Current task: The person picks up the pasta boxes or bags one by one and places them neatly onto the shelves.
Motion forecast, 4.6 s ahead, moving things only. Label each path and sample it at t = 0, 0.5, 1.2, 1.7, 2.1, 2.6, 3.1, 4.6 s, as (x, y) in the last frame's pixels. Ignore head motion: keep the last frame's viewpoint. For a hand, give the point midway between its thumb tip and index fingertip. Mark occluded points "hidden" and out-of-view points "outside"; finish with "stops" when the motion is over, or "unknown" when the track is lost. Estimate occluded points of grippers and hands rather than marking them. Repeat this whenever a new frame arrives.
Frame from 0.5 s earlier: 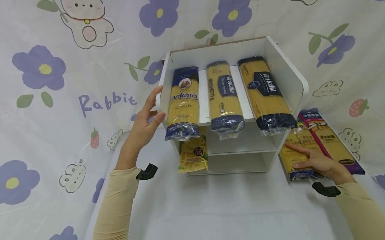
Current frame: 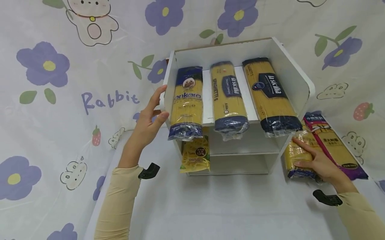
blue and yellow Moli Pasta spaghetti bag: (298, 147) (320, 110) (352, 74) (340, 79) (295, 92) (237, 125) (221, 152) (222, 159)
right hand: (288, 147) (305, 128) (326, 114) (318, 122) (295, 137) (266, 153) (251, 161) (243, 169)

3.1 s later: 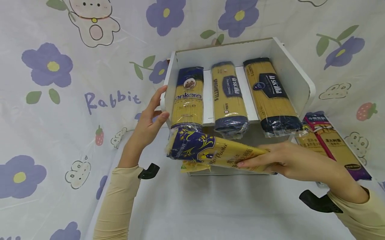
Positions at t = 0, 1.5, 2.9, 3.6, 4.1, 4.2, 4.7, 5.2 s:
blue and yellow Moli Pasta spaghetti bag: (221, 153) (223, 159) (231, 152) stops
right hand: (251, 162) (244, 169) (231, 158) (227, 160) stops

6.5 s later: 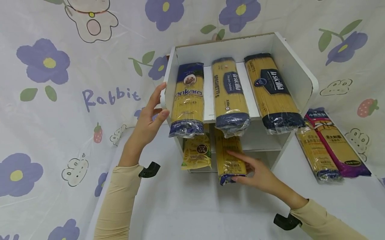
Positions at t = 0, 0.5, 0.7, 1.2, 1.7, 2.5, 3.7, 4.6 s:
right hand: (230, 161) (236, 175) (241, 183) (233, 185) (228, 177) (232, 176) (314, 131) (305, 145)

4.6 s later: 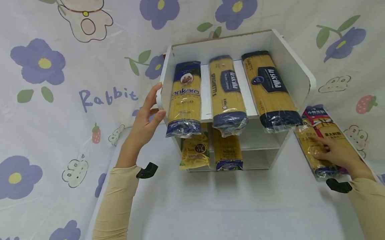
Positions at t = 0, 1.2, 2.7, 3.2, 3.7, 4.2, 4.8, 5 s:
blue and yellow Moli Pasta spaghetti bag: (312, 144) (307, 144) (336, 95) (339, 87) (318, 93) (271, 120) (242, 147) (237, 150)
right hand: (304, 143) (292, 143) (321, 113) (324, 112) (307, 126) (280, 149) (263, 160) (258, 160)

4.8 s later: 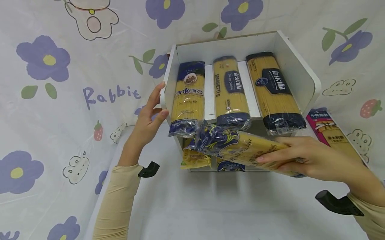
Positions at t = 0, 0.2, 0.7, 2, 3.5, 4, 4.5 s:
blue and yellow Moli Pasta spaghetti bag: (245, 148) (241, 150) (237, 158) (249, 160) (262, 152) (265, 151) (265, 149)
right hand: (266, 162) (260, 161) (253, 162) (253, 166) (256, 153) (258, 150) (260, 150)

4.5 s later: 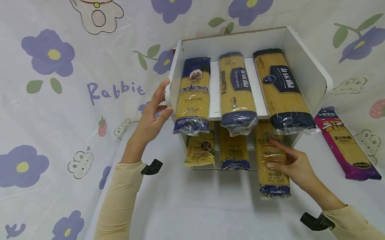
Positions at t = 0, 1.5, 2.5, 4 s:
blue and yellow Moli Pasta spaghetti bag: (270, 149) (275, 148) (274, 145) (273, 139)
right hand: (265, 149) (271, 144) (272, 162) (287, 172)

